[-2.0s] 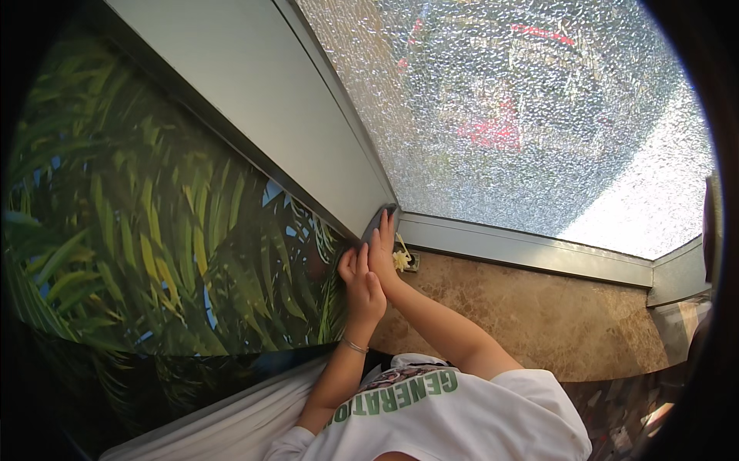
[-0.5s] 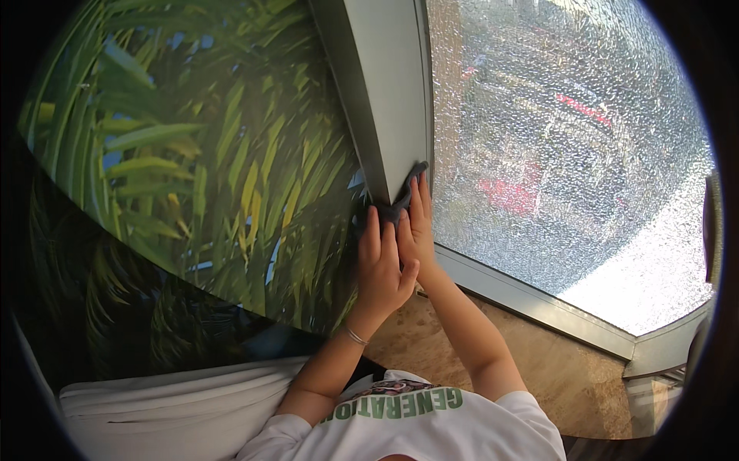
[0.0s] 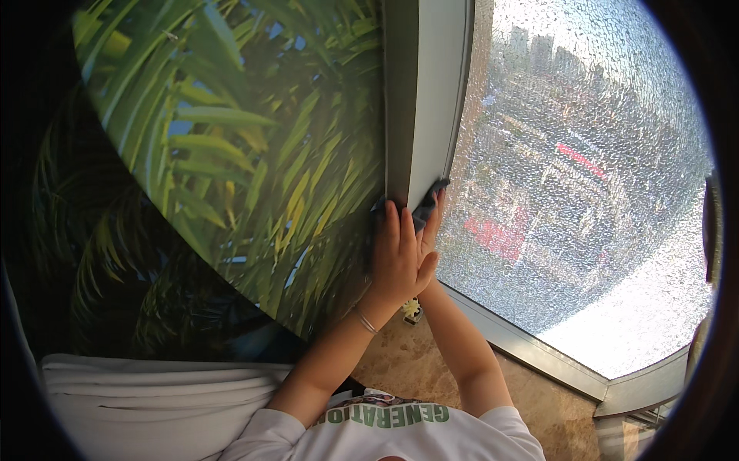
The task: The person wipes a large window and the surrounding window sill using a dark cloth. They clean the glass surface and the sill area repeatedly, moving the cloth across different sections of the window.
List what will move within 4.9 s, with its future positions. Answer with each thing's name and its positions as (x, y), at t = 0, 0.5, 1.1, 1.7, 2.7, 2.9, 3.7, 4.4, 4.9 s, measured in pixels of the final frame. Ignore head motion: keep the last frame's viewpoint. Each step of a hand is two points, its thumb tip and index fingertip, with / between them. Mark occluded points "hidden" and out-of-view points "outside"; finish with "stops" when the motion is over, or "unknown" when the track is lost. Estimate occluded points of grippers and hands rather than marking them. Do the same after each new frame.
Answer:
dark gray cleaning cloth: (411, 216) (425, 114) (403, 249) (360, 284) (370, 340) (371, 333) (435, 352) (539, 436) (492, 432)
left hand: (438, 256)/(403, 209) (474, 149)/(434, 90) (415, 281)/(397, 247) (368, 339)/(354, 310) (361, 372)/(357, 348) (366, 370)/(359, 345) (425, 384)/(428, 355) (521, 453)/(535, 436) (469, 443)/(487, 428)
right hand: (401, 218)/(432, 194) (414, 146)/(446, 114) (392, 260)/(417, 231) (343, 286)/(369, 252) (363, 360)/(369, 333) (363, 353)/(369, 326) (431, 358)/(445, 339) (533, 439)/(550, 429) (486, 442)/(502, 434)

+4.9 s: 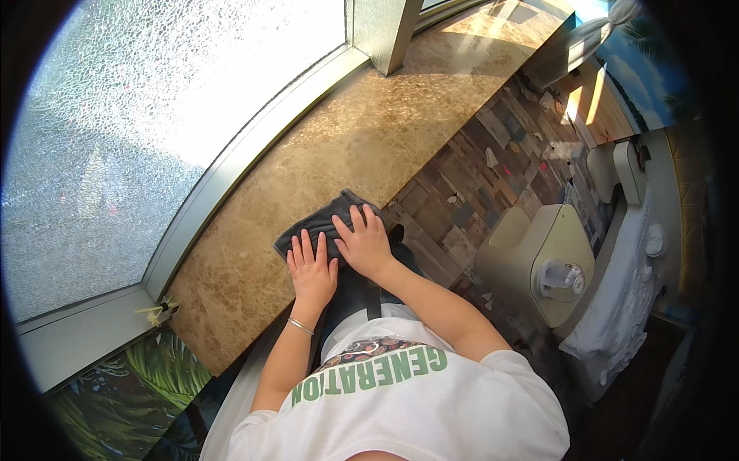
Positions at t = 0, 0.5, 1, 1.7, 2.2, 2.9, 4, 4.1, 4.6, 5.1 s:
dark gray cleaning cloth: (329, 228) (386, 160) (441, 98) (394, 112) (374, 55) (383, 72) outside outside hidden hidden
left hand: (335, 259)/(321, 234) (393, 194)/(383, 167) (446, 119)/(430, 97) (376, 115)/(362, 104) (372, 46)/(352, 41) (375, 53)/(356, 46) outside outside unknown
right hand: (341, 239)/(336, 217) (393, 174)/(391, 154) (448, 106)/(448, 85) (401, 95)/(401, 91) (417, 53)/(421, 46) (418, 60)/(415, 47) (412, 18)/outside outside unknown

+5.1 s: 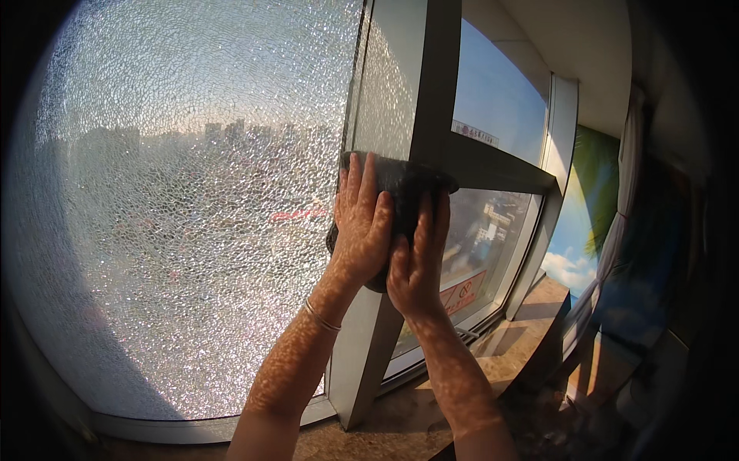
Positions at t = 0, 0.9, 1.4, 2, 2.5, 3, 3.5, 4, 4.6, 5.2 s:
dark gray cleaning cloth: (393, 213) (363, 250) (347, 222) (354, 260) (334, 378) (338, 335) (327, 416) (327, 413) (339, 434) (345, 438)
left hand: (384, 202)/(365, 163) (379, 258)/(363, 213) (374, 227)/(370, 181) (367, 270)/(354, 227) (345, 393)/(343, 376) (352, 360)/(346, 337) (335, 430)/(337, 415) (335, 434)/(325, 415) (347, 454)/(338, 439) (346, 450)/(335, 439)
right hand: (395, 241)/(423, 199) (385, 253)/(397, 216) (371, 217)/(357, 181) (380, 235)/(365, 196) (356, 372)/(345, 346) (358, 347)/(349, 311) (345, 412)/(336, 397) (339, 415)/(338, 388) (345, 441)/(348, 418) (348, 436)/(346, 417)

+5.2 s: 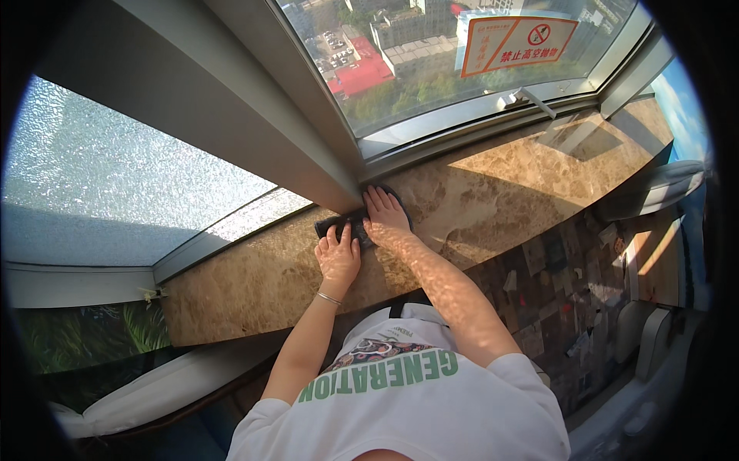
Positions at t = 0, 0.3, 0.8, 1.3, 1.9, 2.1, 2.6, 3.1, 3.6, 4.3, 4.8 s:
dark gray cleaning cloth: (360, 222) (404, 202) (378, 218) (367, 260) (422, 250) (396, 262) (479, 220) (550, 187) (434, 209) (483, 171) (445, 179)
left hand: (358, 240)/(347, 224) (402, 231)/(393, 207) (385, 245)/(371, 222) (370, 287)/(357, 265) (417, 275)/(418, 249) (391, 292)/(388, 266) (482, 248)/(473, 222) (549, 201)/(545, 179) (439, 222)/(415, 206) (484, 184)/(465, 161) (446, 190)/(433, 173)
right hand: (366, 220)/(366, 193) (407, 202)/(414, 176) (378, 216)/(371, 191) (371, 270)/(367, 243) (424, 264)/(434, 238) (395, 279)/(398, 251) (481, 232)/(482, 203) (549, 196)/(559, 175) (448, 224)/(439, 197) (489, 170)/(487, 154) (456, 176)/(449, 164)

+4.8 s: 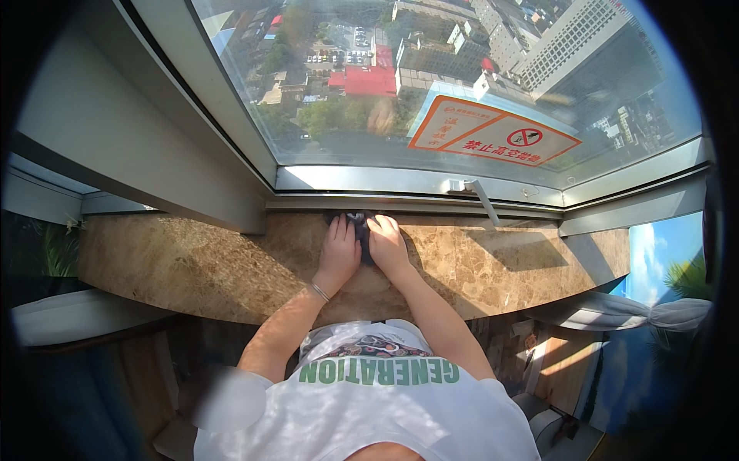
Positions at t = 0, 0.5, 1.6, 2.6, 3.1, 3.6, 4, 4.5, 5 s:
dark gray cleaning cloth: (360, 233) (333, 191) (410, 189) (392, 225) (304, 218) (412, 219) (411, 209) (400, 190) (395, 189)
left hand: (357, 243)/(351, 223) (339, 216)/(321, 191) (403, 209)/(405, 182) (380, 243)/(378, 220) (308, 227)/(287, 211) (393, 236)/(400, 205) (391, 225)/(396, 199) (389, 213)/(383, 178) (387, 208)/(379, 177)
right hand: (373, 234)/(371, 220) (345, 206)/(346, 182) (406, 207)/(419, 184) (382, 239)/(396, 216) (310, 238)/(308, 208) (422, 215)/(452, 209) (401, 208)/(426, 192) (409, 190)/(431, 175) (397, 187)/(414, 178)

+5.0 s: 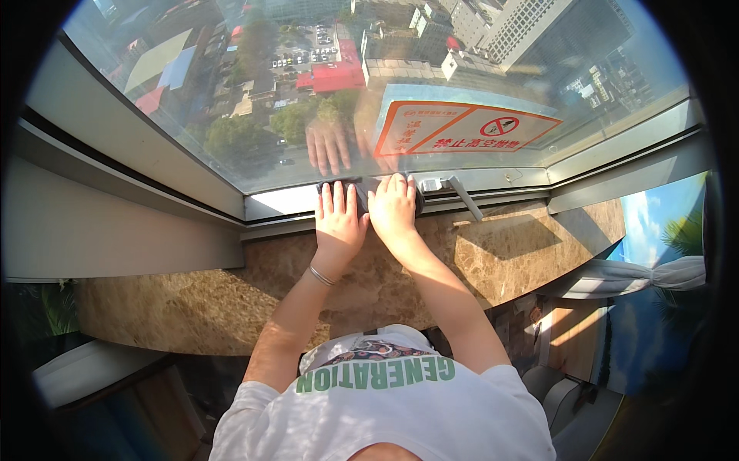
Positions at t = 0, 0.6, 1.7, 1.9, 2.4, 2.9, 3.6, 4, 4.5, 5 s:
dark gray cleaning cloth: (367, 195) (333, 189) (291, 159) (270, 115) (300, 174) (263, 90) (253, 19) outside outside outside
left hand: (363, 216)/(349, 186) (341, 183)/(303, 175) (300, 148)/(246, 152) (294, 86)/(230, 69) (292, 162)/(256, 175) (299, 55)/(209, 55) (262, 12)/outside unknown
right hand: (370, 192)/(386, 179) (349, 197)/(351, 180) (335, 177)/(329, 151) (336, 148)/(337, 108) (334, 196)/(329, 172) (351, 147)/(362, 104) (290, 49)/outside outside unknown

